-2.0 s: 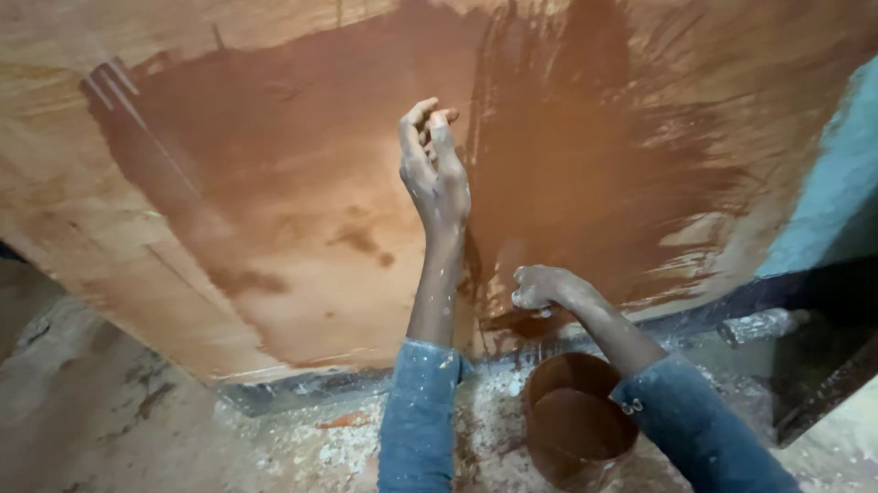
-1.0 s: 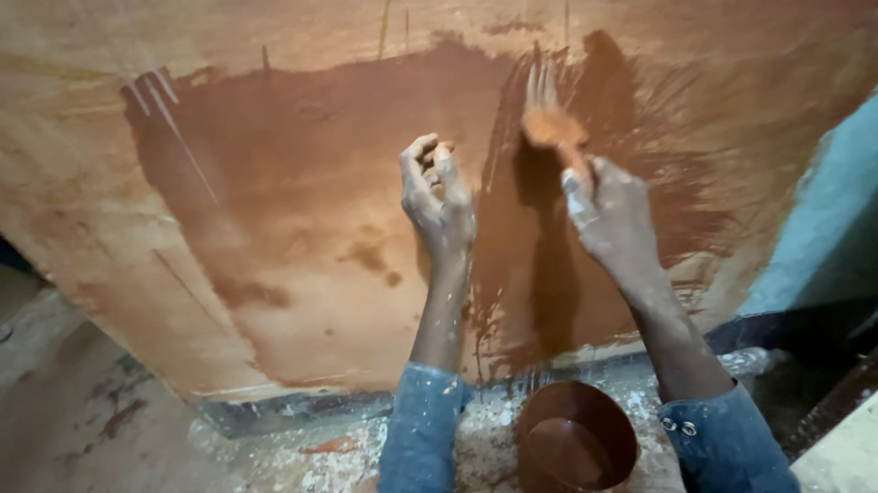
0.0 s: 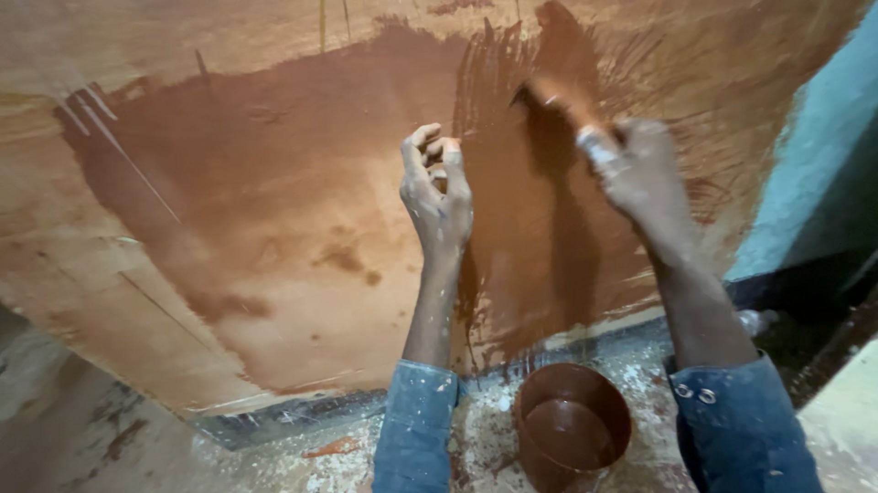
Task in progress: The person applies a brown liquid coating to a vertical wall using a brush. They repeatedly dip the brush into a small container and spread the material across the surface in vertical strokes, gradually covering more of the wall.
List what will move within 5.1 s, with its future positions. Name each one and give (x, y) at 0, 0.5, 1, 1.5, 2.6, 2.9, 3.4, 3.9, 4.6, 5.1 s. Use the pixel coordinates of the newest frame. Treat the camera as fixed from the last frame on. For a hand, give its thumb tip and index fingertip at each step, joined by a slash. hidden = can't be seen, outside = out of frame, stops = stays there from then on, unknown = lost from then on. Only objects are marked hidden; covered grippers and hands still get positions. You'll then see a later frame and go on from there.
orange-handled paintbrush: (565, 105) (512, 182) (482, 245) (545, 84) (556, 87) (495, 222) (486, 361) (546, 246) (485, 321) (463, 256)
left hand: (451, 143)/(434, 126) (449, 144)/(428, 125) (441, 144)/(419, 122) (420, 144)/(400, 126) (426, 155)/(415, 142) (440, 166)/(422, 150) (499, 192)/(485, 166) (545, 226)/(539, 208) (500, 210)/(492, 211) (517, 294)/(489, 283)
right hand: (586, 138)/(591, 160) (534, 201)/(551, 220) (484, 244)/(508, 251) (557, 132)/(551, 128) (555, 140)/(559, 147) (498, 261)/(512, 253) (494, 379)/(478, 363) (543, 259)/(556, 268) (473, 345)/(480, 344) (457, 338)/(446, 337)

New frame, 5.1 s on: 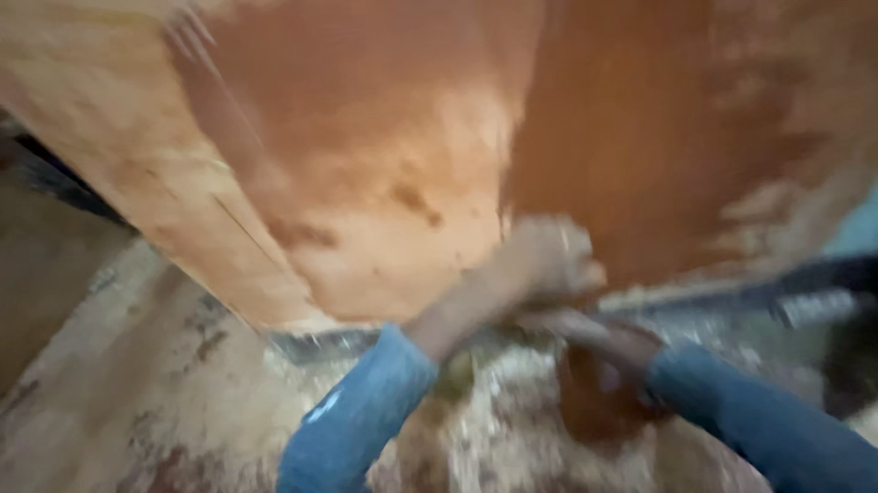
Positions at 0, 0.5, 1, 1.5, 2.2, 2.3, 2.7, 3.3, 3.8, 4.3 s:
orange-handled paintbrush: (540, 237) (522, 111) (634, 51) (571, 168) (599, 108) (651, 53) (565, 174) (578, 135) (550, 170) (612, 344)
left hand: (600, 278)/(569, 265) (484, 86)/(433, 111) (497, 149)/(432, 127) (513, 182)/(455, 147) (541, 184)/(488, 138) (540, 192)/(488, 145) (514, 220)/(466, 173) (517, 231)/(473, 179) (519, 232)/(482, 184) (556, 319)/(547, 292)
right hand: (527, 319)/(514, 317) (526, 155)/(552, 143) (628, 104)/(656, 134) (583, 195)/(592, 203) (603, 142)/(617, 160) (635, 106)/(666, 106) (584, 203)/(597, 198) (606, 162)/(619, 165) (579, 200)/(582, 185) (628, 334)/(612, 315)

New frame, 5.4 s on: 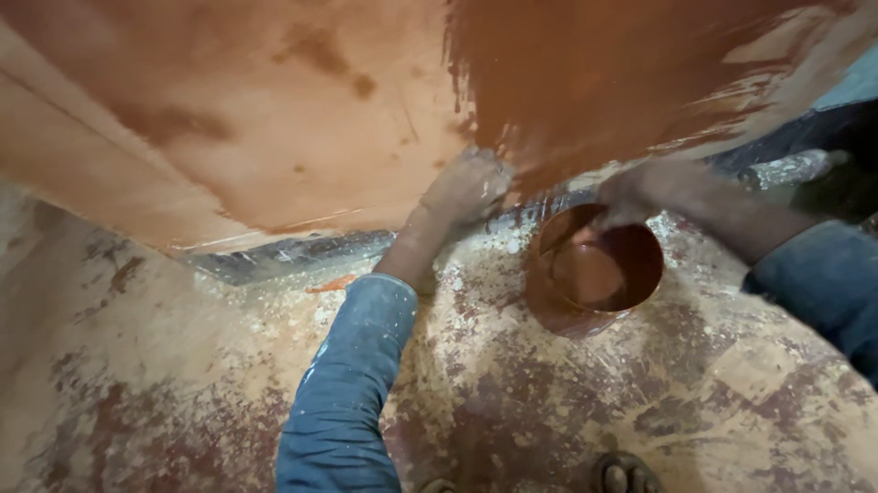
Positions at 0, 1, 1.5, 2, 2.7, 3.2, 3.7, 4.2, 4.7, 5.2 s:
orange-handled paintbrush: (590, 234) (575, 69) (503, 169) (492, 196) (593, 168) (456, 218) (576, 173) (580, 157) (544, 166) (648, 150)
left hand: (500, 194)/(504, 178) (440, 172)/(441, 153) (440, 176)/(452, 139) (453, 190)/(469, 149) (451, 192)/(473, 158) (435, 195)/(451, 150) (458, 177)/(479, 134) (524, 139)/(524, 90) (527, 146)/(520, 92) (521, 139)/(524, 96)
right hand: (572, 227)/(579, 216) (587, 101)/(605, 119) (494, 201)/(500, 206) (490, 217)/(491, 222) (581, 181)/(583, 200) (448, 223)/(449, 209) (587, 199)/(592, 183) (597, 191)/(607, 189) (550, 179)/(583, 195) (664, 163)/(677, 171)

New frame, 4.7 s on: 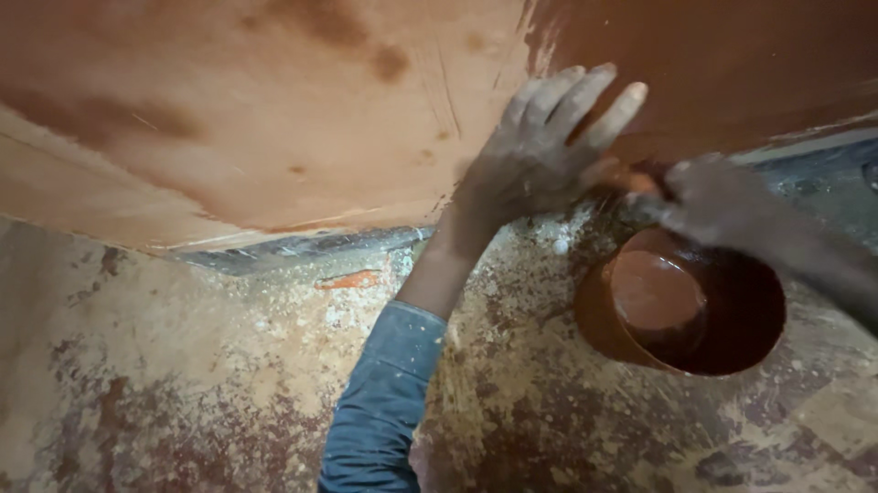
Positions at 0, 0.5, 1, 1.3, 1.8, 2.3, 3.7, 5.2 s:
orange-handled paintbrush: (628, 179) (765, 154) (696, 173) (584, 197) (775, 179) (762, 240) outside outside
left hand: (630, 170)/(639, 89) (617, 155)/(640, 94) (606, 174)/(637, 97) (587, 205)/(624, 123) (506, 222)/(552, 164) (582, 266)/(601, 224) (584, 114)/outside outside
right hand: (638, 200)/(680, 222) (788, 174)/(803, 184) (708, 213)/(740, 199) (596, 219)/(623, 207) (803, 205)/(807, 187) (831, 254)/(832, 226) outside/(778, 30) outside

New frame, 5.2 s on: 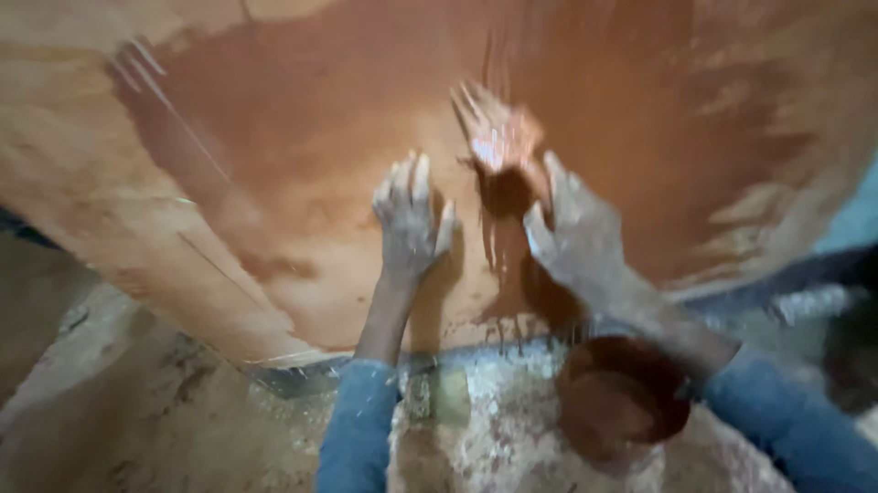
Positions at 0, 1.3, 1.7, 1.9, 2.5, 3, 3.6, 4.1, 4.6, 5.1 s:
orange-handled paintbrush: (505, 141) (514, 230) (517, 226) (513, 298) (518, 198) (552, 64) (518, 257) outside (511, 180) (600, 18)
left hand: (450, 209)/(423, 165) (486, 321)/(478, 201) (491, 311)/(460, 198) (486, 315)/(459, 199) (484, 264)/(427, 168) (437, 130)/(349, 93) (414, 147)/(343, 113) (404, 133)/(350, 109) (401, 119)/(343, 91) (502, 160)/(467, 116)
right hand: (535, 210)/(552, 161) (521, 270)/(533, 282) (526, 273)/(532, 281) (529, 328)/(527, 339) (535, 246)/(539, 256) (559, 122)/(573, 114) (543, 255)/(551, 261) (617, 62)/(614, 48) (532, 208)/(556, 203) (607, 67)/(610, 100)

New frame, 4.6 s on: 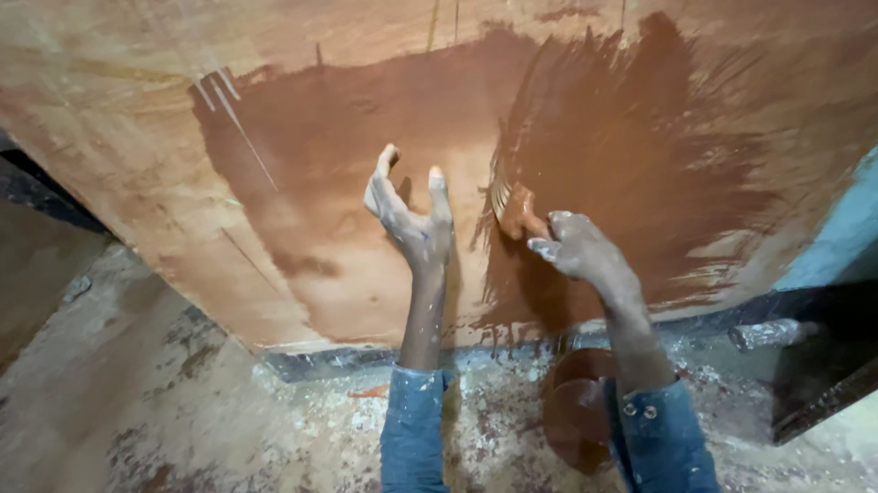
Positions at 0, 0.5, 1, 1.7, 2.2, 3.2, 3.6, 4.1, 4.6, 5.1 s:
orange-handled paintbrush: (519, 212) (606, 109) (533, 190) (610, 117) (627, 278) (582, 394) (543, 306) (526, 233) (594, 161) (528, 163)
left hand: (437, 172)/(391, 146) (516, 206)/(489, 165) (498, 184)/(472, 158) (521, 195)/(494, 167) (528, 318)/(503, 312) (590, 309)/(587, 268) (533, 201)/(513, 176) (508, 200)/(492, 181) (461, 189)/(454, 186) (454, 185)/(448, 186)
right hand: (536, 239)/(556, 235) (608, 150)/(608, 170) (543, 211)/(562, 227) (615, 164)/(615, 187) (647, 287)/(654, 295) (594, 381)/(579, 360) (567, 303)/(579, 301) (543, 258)/(562, 245) (595, 182)/(609, 166) (548, 230)/(571, 174)

